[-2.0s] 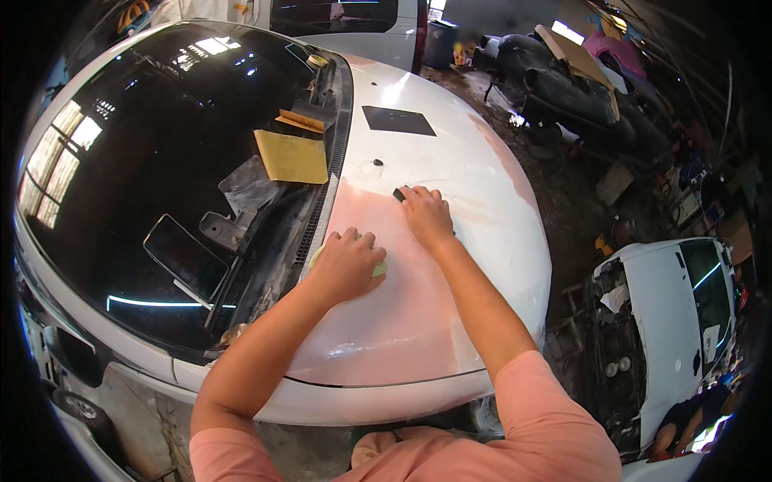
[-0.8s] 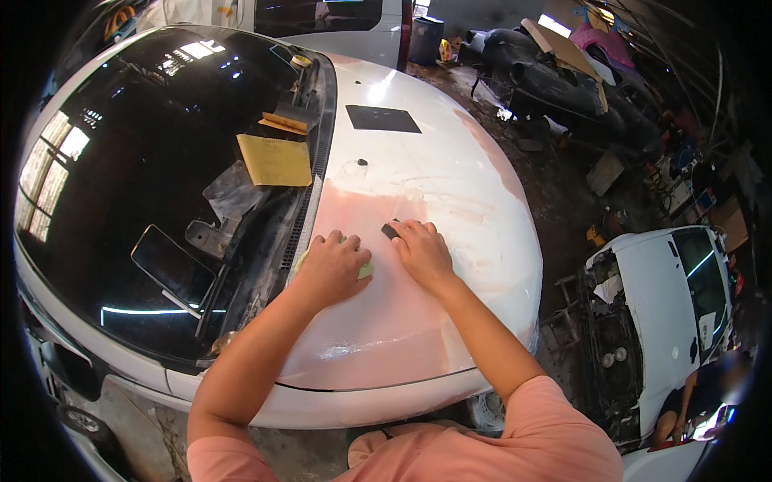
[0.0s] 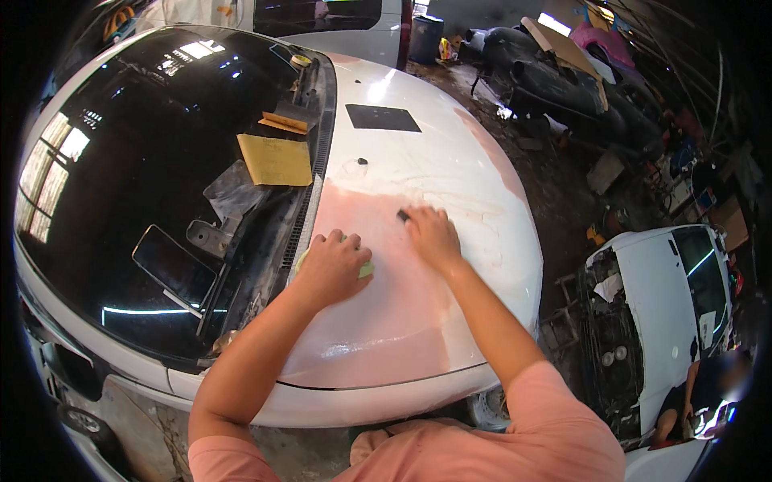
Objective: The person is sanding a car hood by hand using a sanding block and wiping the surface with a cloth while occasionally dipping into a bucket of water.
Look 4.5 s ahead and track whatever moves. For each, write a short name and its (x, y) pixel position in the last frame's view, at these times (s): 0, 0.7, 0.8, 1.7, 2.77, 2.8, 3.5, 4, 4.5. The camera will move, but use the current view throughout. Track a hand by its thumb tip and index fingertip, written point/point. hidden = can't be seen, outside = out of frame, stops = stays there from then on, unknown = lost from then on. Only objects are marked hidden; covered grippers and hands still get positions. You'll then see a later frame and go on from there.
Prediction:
dark sanding block wrapped in sandpaper: (420, 231) (413, 220) (420, 209) (407, 207) (381, 225) (395, 217) (416, 216) (425, 210) (409, 235)
right hand: (409, 225)/(406, 210) (402, 212)/(402, 200) (408, 206)/(408, 196) (393, 203)/(391, 194) (382, 212)/(378, 200) (388, 208)/(384, 196) (405, 210)/(407, 200) (413, 203)/(418, 194) (398, 226)/(405, 214)

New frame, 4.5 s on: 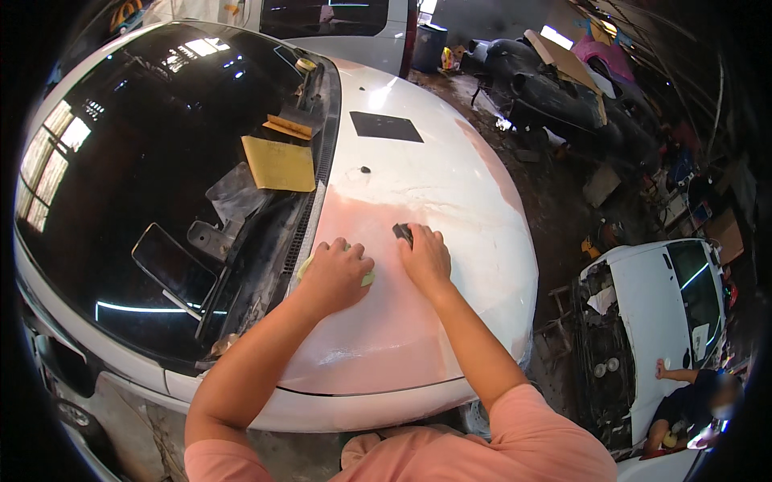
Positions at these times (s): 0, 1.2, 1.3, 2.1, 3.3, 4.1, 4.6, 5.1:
dark sanding block wrapped in sandpaper: (414, 246) (388, 229) (391, 230) (389, 227) (372, 223) (368, 223) (382, 211) (378, 208)
left hand: (364, 285)/(360, 270) (364, 288)/(360, 277) (367, 294)/(364, 282) (369, 286)/(366, 273) (363, 277)/(361, 265) (373, 274)/(372, 260) stops
right hand: (404, 236)/(411, 224) (381, 233)/(373, 219) (383, 232)/(376, 219) (384, 230)/(376, 217) (364, 219)/(366, 211) (361, 219)/(360, 210) (373, 207)/(377, 197) (363, 208)/(368, 197)

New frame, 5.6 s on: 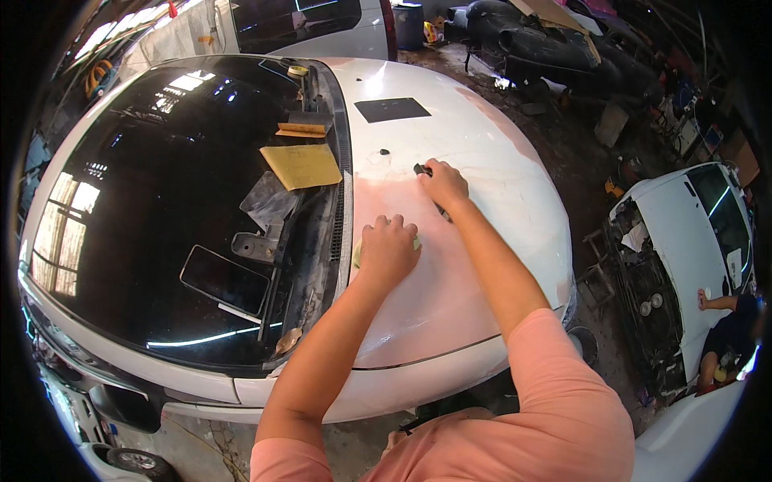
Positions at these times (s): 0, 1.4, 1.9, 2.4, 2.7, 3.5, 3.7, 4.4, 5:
dark sanding block wrapped in sandpaper: (433, 190) (475, 234) (526, 258) (526, 256) (525, 252) stops
light green cloth: (385, 248) (385, 258) (391, 232) (434, 182) (464, 285) (468, 182) stops
left hand: (412, 249)/(406, 237) (394, 275)/(390, 251) (399, 232)/(394, 226) (441, 190)/(439, 184) (475, 293)/(479, 283) (440, 214)/(403, 191) (425, 181)/(391, 162) (444, 232)/(410, 206) (448, 254)/(412, 230)
right hand: (417, 179)/(420, 172) (468, 212)/(464, 206) (539, 238)/(530, 234) (541, 238)/(532, 234) (541, 233)/(532, 228) stops

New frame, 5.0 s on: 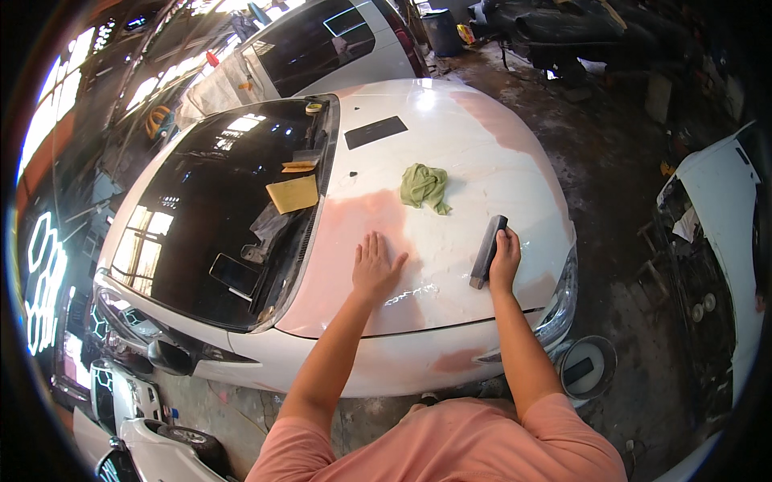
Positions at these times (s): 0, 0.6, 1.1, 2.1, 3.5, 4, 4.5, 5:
left hand: (403, 255)/(377, 236) (394, 198)/(369, 186) (405, 231)/(377, 213) (410, 246)/(388, 222) (379, 253)/(354, 234) (364, 188)/(335, 186) (354, 262)/(326, 252) (434, 204)/(412, 174)

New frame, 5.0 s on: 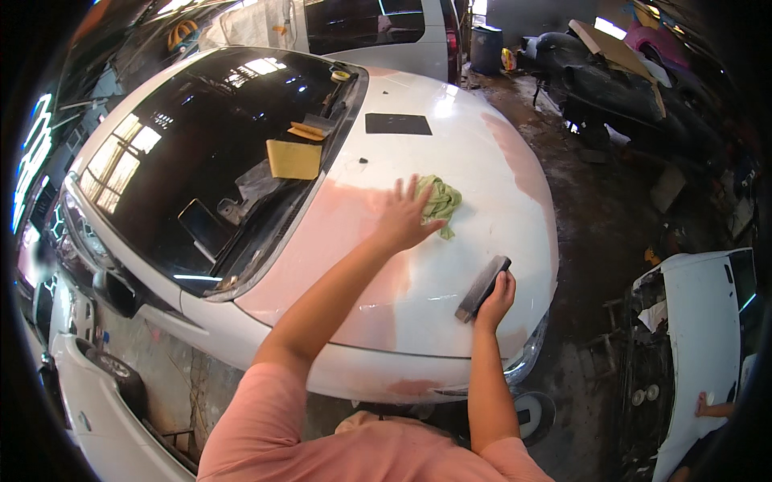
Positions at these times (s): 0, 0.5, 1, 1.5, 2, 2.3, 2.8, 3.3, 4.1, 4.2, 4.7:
dark sanding block wrapped in sandpaper: (482, 288) (483, 293) (482, 291) (484, 283) (498, 303) (496, 419) (514, 430) (518, 440) (535, 410) (536, 408) (550, 378)
light green cloth: (438, 201) (371, 177) (339, 196) (287, 271) (267, 309) (281, 321) (453, 346) (528, 417) (522, 417) (523, 417) (520, 404)
left hand: (441, 224)/(428, 185) (372, 176)/(379, 156) (338, 212)/(346, 195) (283, 296)/(296, 274) (263, 338)/(275, 313) (287, 344)/(287, 315) (452, 371)/(471, 351) (529, 423)/(522, 412) (516, 423)/(520, 410) (516, 424)/(522, 410) (526, 415)/(529, 408)
right hand: (504, 274)/(499, 269) (503, 278)/(499, 273) (503, 273)/(500, 268) (505, 267)/(499, 262) (517, 287)/(509, 284) (518, 406)/(513, 398) (535, 420)/(526, 416) (531, 423)/(525, 422) (516, 427)/(519, 427) (518, 427)/(522, 427) (546, 386)/(555, 371)

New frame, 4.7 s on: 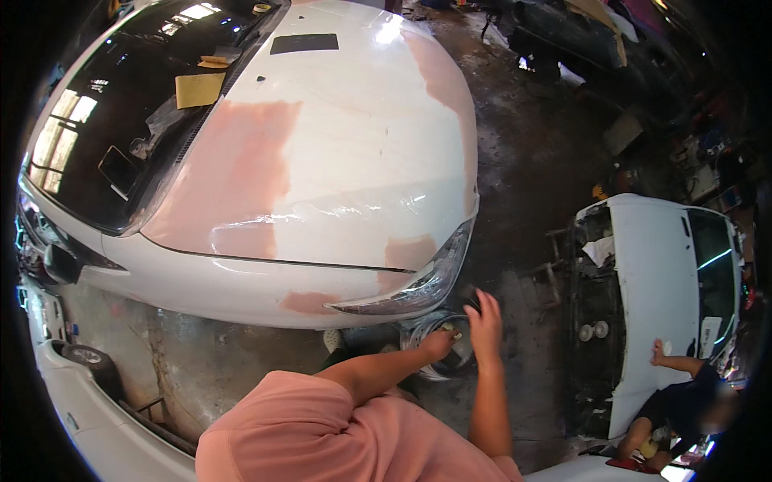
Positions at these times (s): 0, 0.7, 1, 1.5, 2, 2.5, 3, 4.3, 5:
dark sanding block wrapped in sandpaper: (472, 301) (351, 218) stops
light green cloth: (449, 331) (463, 342) (470, 347) (463, 352) (466, 365) (496, 367) (478, 356) (529, 388) (494, 333)
left hand: (456, 344)/(459, 336) (472, 347)/(477, 342) (476, 335)/(480, 335) (465, 340)/(460, 352) (484, 345)/(477, 360) (500, 362)/(503, 378) (479, 376)/(474, 366) (531, 399)/(528, 401) (494, 345)/(483, 333)
right hand: (467, 310)/(477, 293) (466, 315)/(483, 295) (459, 352)/(468, 340) (465, 365)/(468, 356) (478, 370)/(475, 365) (527, 358)/(516, 336) (485, 339)/(483, 334) (563, 364)/(571, 339) (507, 315)/(505, 312)

